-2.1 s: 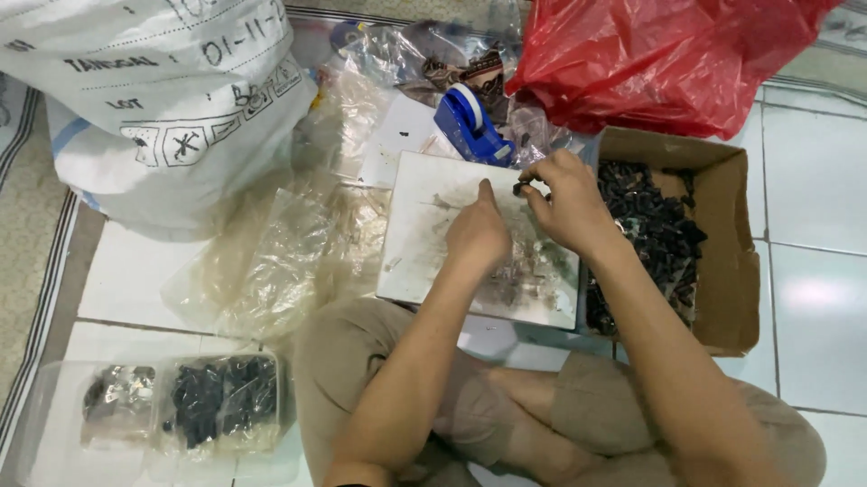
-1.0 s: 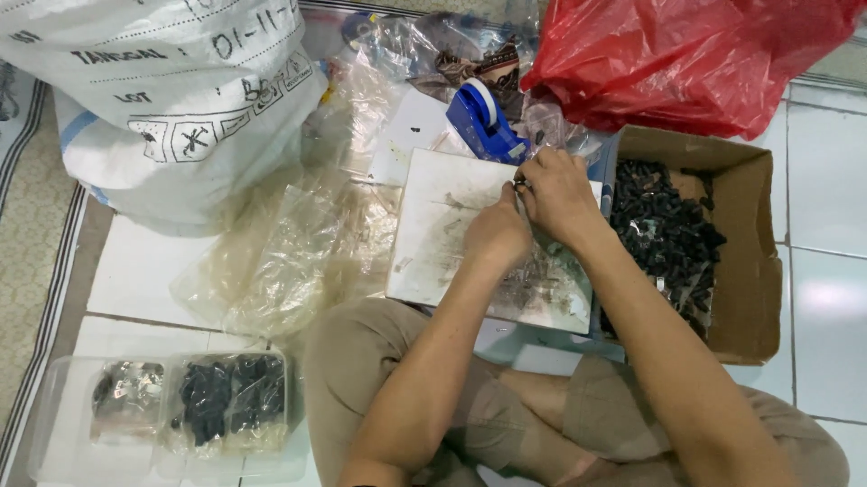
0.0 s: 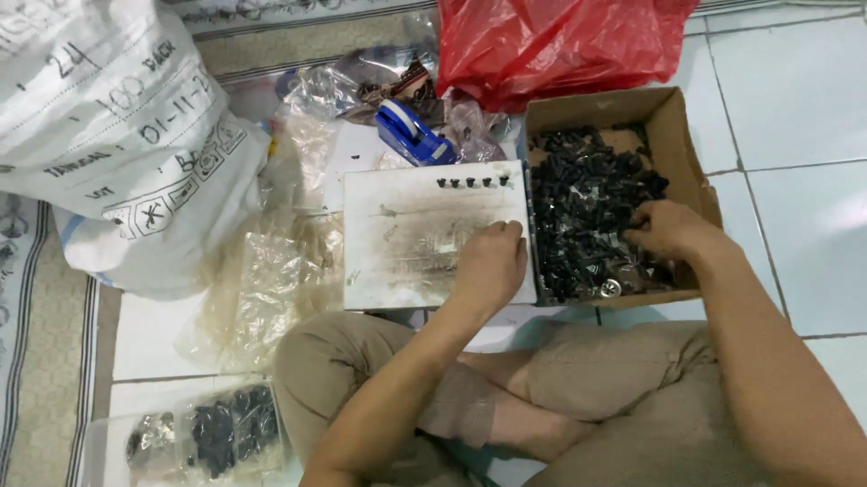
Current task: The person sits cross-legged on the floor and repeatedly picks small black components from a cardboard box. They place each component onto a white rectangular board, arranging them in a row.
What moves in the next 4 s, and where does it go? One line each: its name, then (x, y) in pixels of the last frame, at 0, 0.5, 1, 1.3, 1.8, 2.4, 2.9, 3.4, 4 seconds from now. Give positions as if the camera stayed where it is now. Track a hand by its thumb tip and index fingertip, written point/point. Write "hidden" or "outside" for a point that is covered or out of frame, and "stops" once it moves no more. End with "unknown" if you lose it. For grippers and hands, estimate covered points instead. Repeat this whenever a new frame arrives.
small black component: hidden hidden hidden hidden hidden (596, 203) (605, 205) (515, 201) (517, 188)
left hand: (519, 244)/(514, 247) (564, 257)/(564, 254) (582, 217)/(587, 214) (580, 219)/(584, 213) (581, 222)/(586, 214) (597, 210)/(595, 201) (604, 214)/(607, 209) (511, 207)/(514, 195) (507, 196)/(512, 186)
right hand: (624, 234)/(635, 224) (618, 234)/(611, 224) (615, 218)/(607, 209) (614, 210)/(606, 206) (617, 212)/(610, 210) (613, 210)/(615, 216) (624, 190)/(623, 193) (568, 197)/(563, 192) (531, 187)/(526, 190)

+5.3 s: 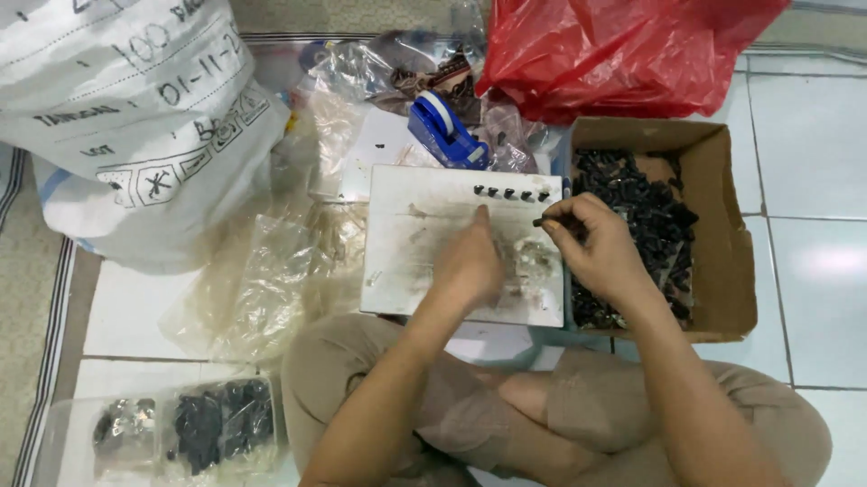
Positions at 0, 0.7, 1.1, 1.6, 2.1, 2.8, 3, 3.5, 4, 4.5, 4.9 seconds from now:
small black component: (539, 222) (466, 185) (464, 189) stops
left hand: (497, 264)/(481, 214) (460, 241)/(446, 196) (466, 234)/(449, 197) (466, 219)/(456, 212) (603, 258)/(608, 255) (606, 239)/(604, 234) (614, 237)/(605, 237) (609, 244)/(602, 242) (602, 238)/(602, 232) (589, 192)/(594, 197) (588, 200)/(592, 205)
right hand: (549, 226)/(545, 217) (474, 193)/(472, 186) (476, 197)/(470, 183) (580, 179)/(586, 166) (625, 260)/(627, 247) (617, 249)/(616, 247) (624, 240)/(627, 239) (630, 242)/(626, 246) (643, 266)/(634, 259) (626, 248)/(614, 235) (593, 248)/(591, 254)

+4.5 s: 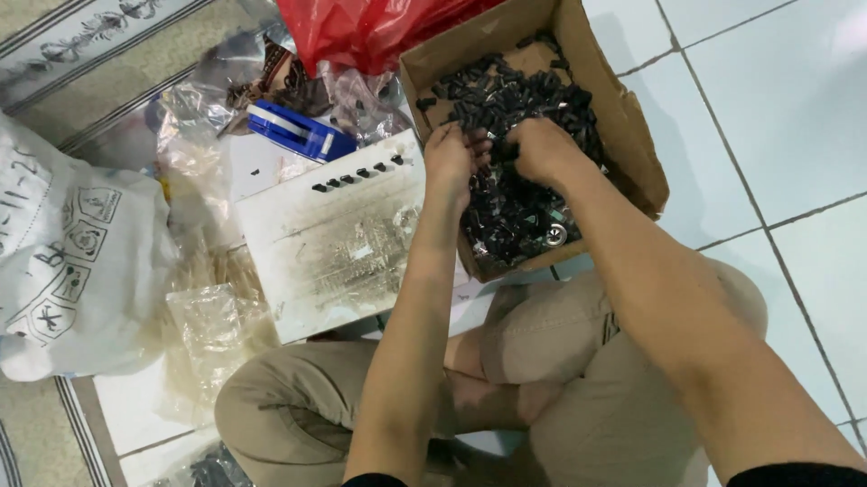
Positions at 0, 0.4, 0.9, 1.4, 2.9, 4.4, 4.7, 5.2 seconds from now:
small black component: hidden hidden hidden hidden hidden (453, 169) (384, 226) (392, 222)
left hand: (452, 126)/(468, 125) (461, 133)/(474, 133) (461, 137)/(479, 151) (468, 134)/(478, 137) (491, 170)/(486, 161) (447, 175)/(452, 162) (376, 234)/(384, 220) (385, 230)/(389, 217)
right hand: (525, 163)/(512, 154) (499, 175)/(503, 181) (506, 151)/(510, 156) (510, 237)/(526, 235) (541, 122)/(529, 109) (477, 114)/(472, 106) (431, 206)/(428, 207) (398, 217)/(395, 219)

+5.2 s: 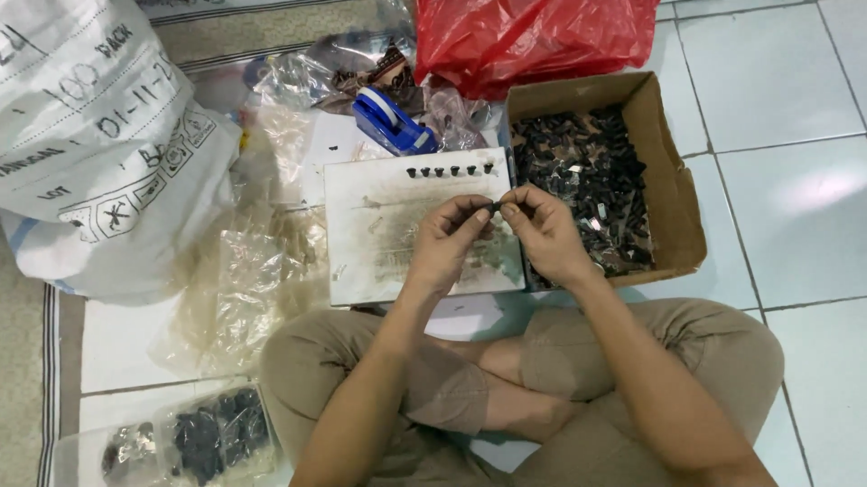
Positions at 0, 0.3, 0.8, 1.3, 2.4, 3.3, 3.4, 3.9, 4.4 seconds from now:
small black component: (494, 207) (494, 209) (505, 219) (504, 221) (500, 219) (457, 186) (435, 178) (407, 179) (405, 180)
left hand: (487, 212)/(490, 203) (488, 209)/(489, 199) (496, 221)/(502, 211) (495, 223)/(503, 214) (491, 223)/(500, 217) (437, 240)/(419, 209) (405, 239)/(381, 202) (408, 231)/(384, 191) (411, 226)/(391, 189)
right hand: (504, 203)/(497, 205) (505, 212)/(500, 212) (514, 221)/(510, 220) (514, 226)/(508, 227) (509, 223)/(509, 217) (470, 189)/(468, 180) (446, 177)/(442, 167) (420, 179)/(415, 172) (416, 182)/(408, 170)

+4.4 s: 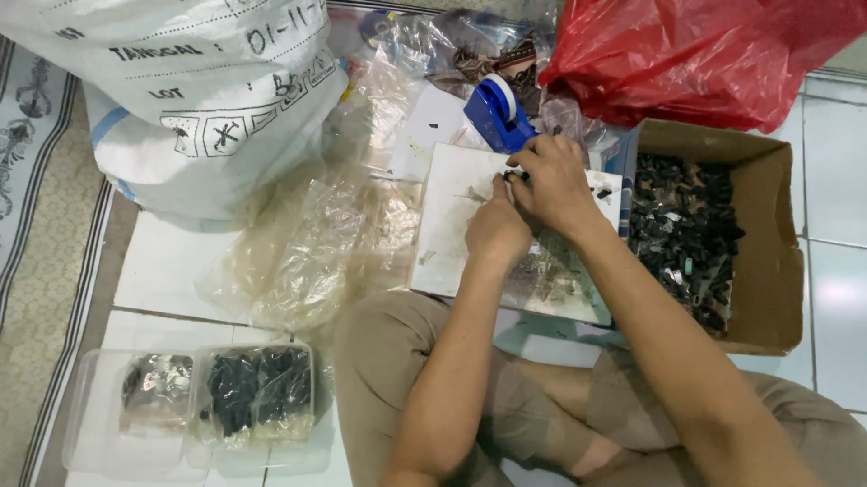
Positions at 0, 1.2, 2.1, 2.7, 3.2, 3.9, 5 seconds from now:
small black component: hidden hidden hidden (679, 229) (605, 219) (624, 216) (628, 215)
left hand: (515, 226)/(497, 181) (647, 221)/(651, 216) (665, 237)/(655, 232) (682, 232)/(677, 229) (600, 226)/(595, 209) (609, 218)/(608, 207) (615, 220)/(617, 205)
right hand: (515, 180)/(513, 166) (679, 247)/(676, 240) (666, 235)/(662, 232) (692, 227)/(683, 220) (639, 226)/(642, 212) (631, 222)/(634, 214) (625, 226)/(629, 211)

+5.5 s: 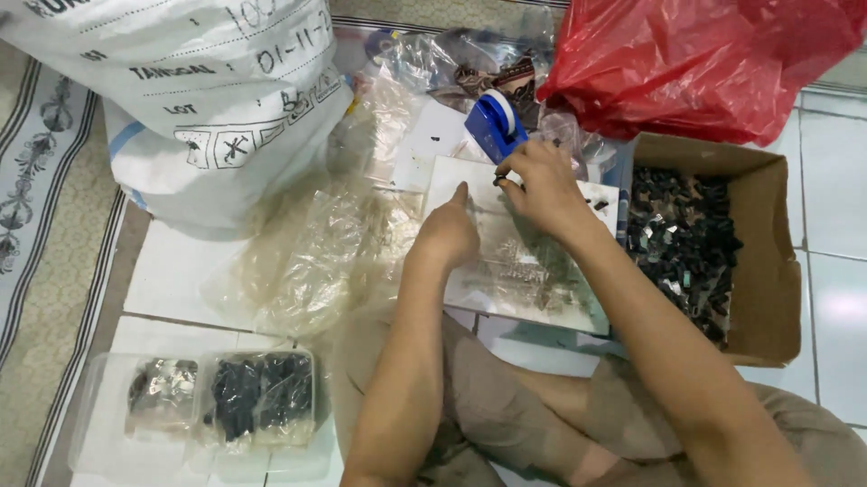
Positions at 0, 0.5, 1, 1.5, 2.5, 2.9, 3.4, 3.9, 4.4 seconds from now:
small black component: (499, 177) (488, 183) (487, 185) (512, 194) stops
left hand: (463, 250)/(461, 193) (476, 240)/(471, 191) (484, 231)/(474, 191) (531, 199)/(518, 165) (646, 218)/(647, 216) (653, 225)/(647, 219) (639, 260)/(633, 249) (640, 274)/(639, 269) (637, 273)/(633, 270)
right hand: (503, 184)/(502, 173) (492, 189)/(495, 181) (494, 194)/(493, 177) (649, 211)/(658, 201) (679, 219)/(671, 218) (657, 234)/(651, 230) (680, 235)/(680, 230) (670, 274)/(663, 273) (662, 274)/(657, 267)

